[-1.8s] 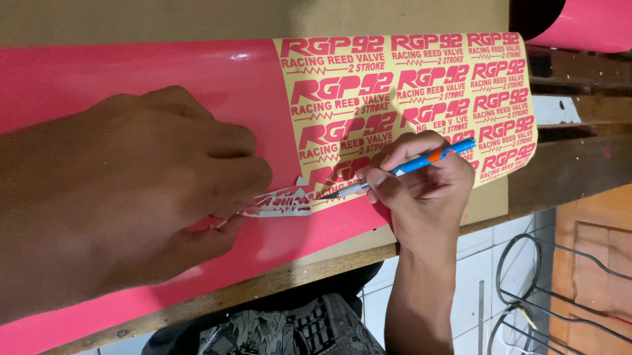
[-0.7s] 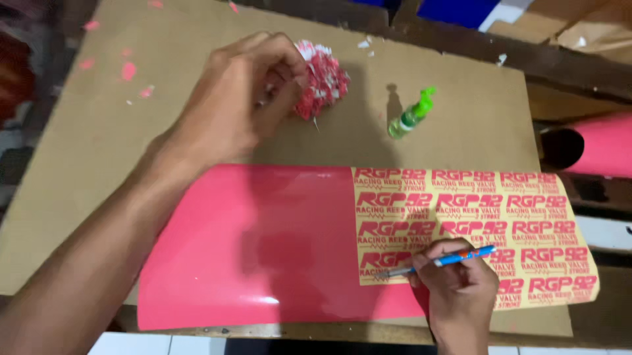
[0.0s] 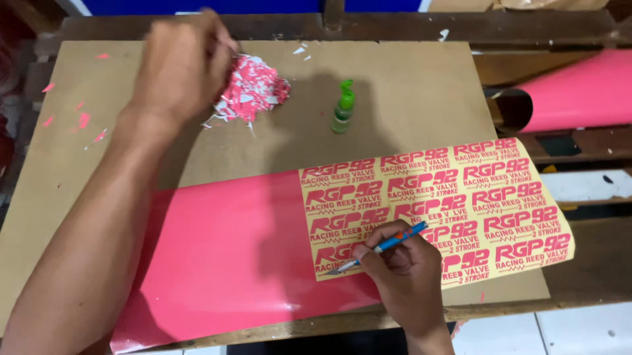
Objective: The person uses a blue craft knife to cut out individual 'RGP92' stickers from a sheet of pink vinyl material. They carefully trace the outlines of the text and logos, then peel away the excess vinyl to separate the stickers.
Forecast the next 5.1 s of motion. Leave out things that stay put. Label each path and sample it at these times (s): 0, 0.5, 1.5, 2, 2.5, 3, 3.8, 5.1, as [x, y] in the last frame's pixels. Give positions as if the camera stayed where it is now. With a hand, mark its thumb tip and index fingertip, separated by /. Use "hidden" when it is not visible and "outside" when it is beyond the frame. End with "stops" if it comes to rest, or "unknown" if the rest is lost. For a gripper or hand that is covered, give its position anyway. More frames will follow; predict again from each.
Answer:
blue craft knife: [379, 248] [382, 253] [387, 245] [383, 243] [385, 228] [369, 187] [357, 186] [357, 191]
ball of pink and white vinyl scraps: [249, 89] [258, 80] [221, 81] [198, 75] stops
left hand: [223, 45]/[228, 50] [245, 86]/[227, 86] [219, 75]/[212, 58] unknown
right hand: [357, 250]/[367, 248] [359, 253]/[369, 255] [367, 246]/[375, 246] [364, 238]/[372, 238] [370, 227]/[378, 225] [357, 189]/[366, 183] [344, 188]/[353, 185] [345, 192]/[357, 188]

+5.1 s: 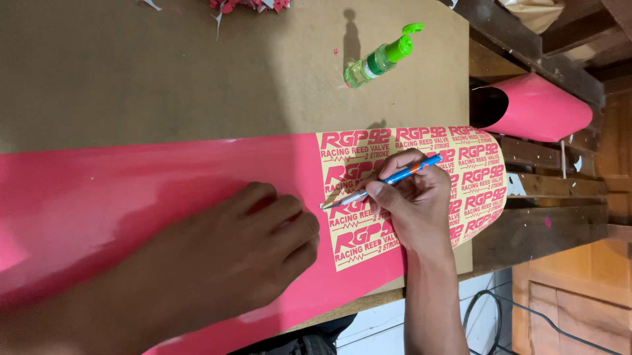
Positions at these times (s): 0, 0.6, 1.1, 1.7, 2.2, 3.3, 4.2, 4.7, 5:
blue craft knife: [385, 182] [383, 184] [391, 181] [388, 187] [389, 186] [386, 197] [393, 191] [412, 209] [395, 207]
small strip of excess pink vinyl: hidden hidden [324, 210] [324, 213] [324, 216] [324, 228] [320, 225] [317, 227] [315, 227]
left hand: [277, 248]/[291, 243] [293, 274]/[321, 240] [288, 288]/[323, 242] [294, 284]/[320, 245] [299, 280]/[321, 240] [298, 289]/[318, 244] [297, 280]/[313, 247] [295, 272]/[295, 257] [295, 264]/[288, 260]
right hand: [369, 182]/[386, 179] [367, 184]/[383, 180] [372, 179]/[389, 178] [369, 184]/[387, 181] [369, 183]/[388, 180] [362, 200]/[380, 192] [368, 191]/[388, 188] [393, 203]/[412, 203] [378, 202]/[396, 202]

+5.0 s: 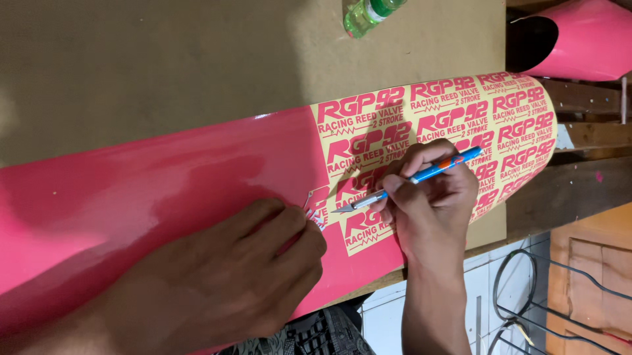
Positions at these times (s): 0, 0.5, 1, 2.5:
blue craft knife: [410, 180] [404, 177] [401, 175] [393, 193]
right hand: [389, 176]/[410, 175] [383, 170]/[403, 173] [382, 167]/[401, 171] [365, 191]/[386, 190]

